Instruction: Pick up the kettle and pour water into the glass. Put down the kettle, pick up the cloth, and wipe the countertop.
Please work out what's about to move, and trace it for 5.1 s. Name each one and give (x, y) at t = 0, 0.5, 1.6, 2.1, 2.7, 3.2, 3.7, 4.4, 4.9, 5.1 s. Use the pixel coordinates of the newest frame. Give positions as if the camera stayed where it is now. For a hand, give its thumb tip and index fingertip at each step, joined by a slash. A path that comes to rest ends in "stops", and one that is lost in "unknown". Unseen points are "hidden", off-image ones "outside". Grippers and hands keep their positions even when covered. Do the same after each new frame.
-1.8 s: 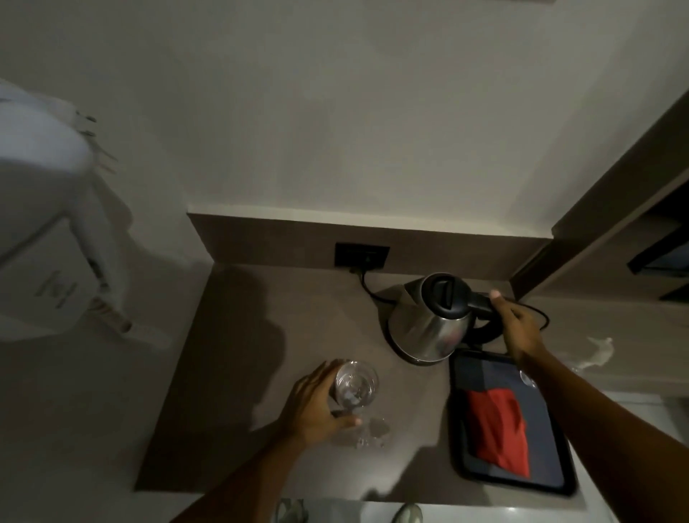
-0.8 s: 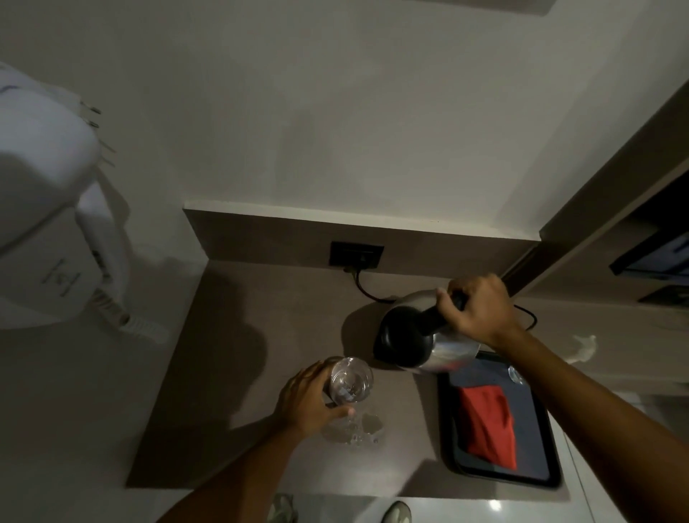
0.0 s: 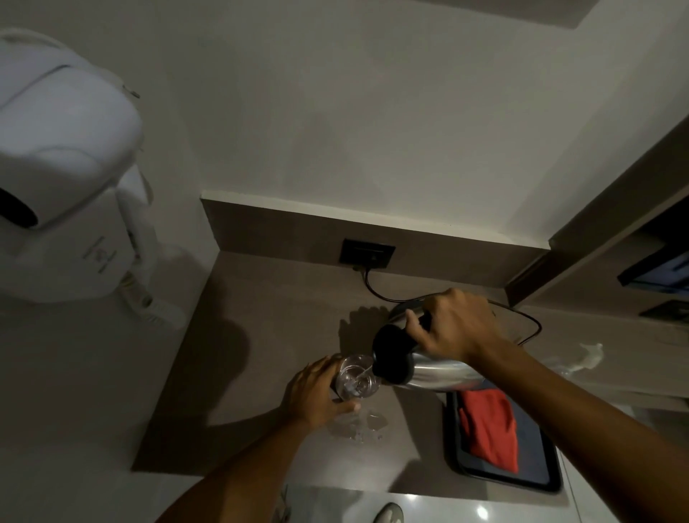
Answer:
stainless steel electric kettle: (433, 356) (435, 356) (447, 354) (451, 354) (445, 355) (436, 357) (424, 350) (434, 314) (441, 320) (441, 320)
right hand: (407, 310)/(440, 328) (395, 304)/(434, 320) (396, 292)/(438, 306) (393, 289)/(435, 303) (386, 289)/(427, 302) (390, 294)/(428, 311) (452, 304)/(458, 332) (495, 297)/(486, 311) (506, 297)/(493, 321) (506, 290)/(491, 311)

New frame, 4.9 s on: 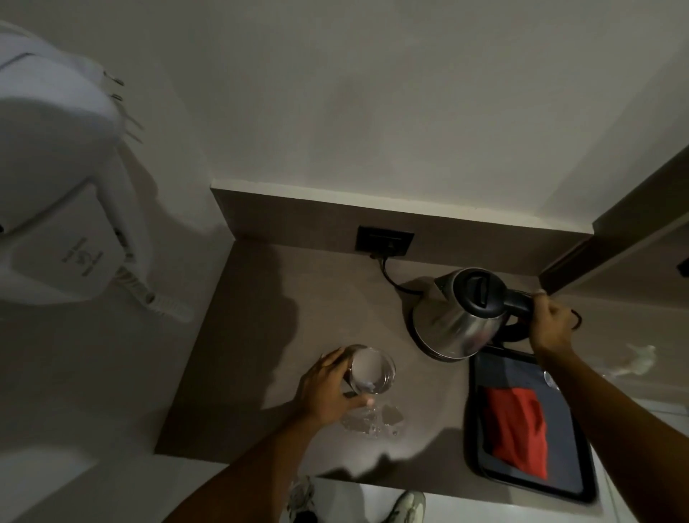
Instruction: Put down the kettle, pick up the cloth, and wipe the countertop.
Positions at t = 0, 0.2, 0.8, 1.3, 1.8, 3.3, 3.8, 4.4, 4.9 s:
red cloth: (517, 430) (517, 430) (511, 415) (489, 394) (422, 387) (362, 436) (421, 388) (355, 438) (311, 372)
left hand: (375, 403)/(357, 349) (376, 404)/(358, 348) (374, 405)/(360, 349) (297, 397)/(281, 355) (284, 402)/(275, 360) stops
right hand: (538, 290)/(522, 316) (538, 282)/(519, 306) (483, 424)/(509, 395) (476, 409)/(491, 383) (407, 398)/(422, 378) (356, 497)/(348, 437) (403, 409)/(415, 382) (323, 496)/(348, 438) (285, 413)/(305, 371)

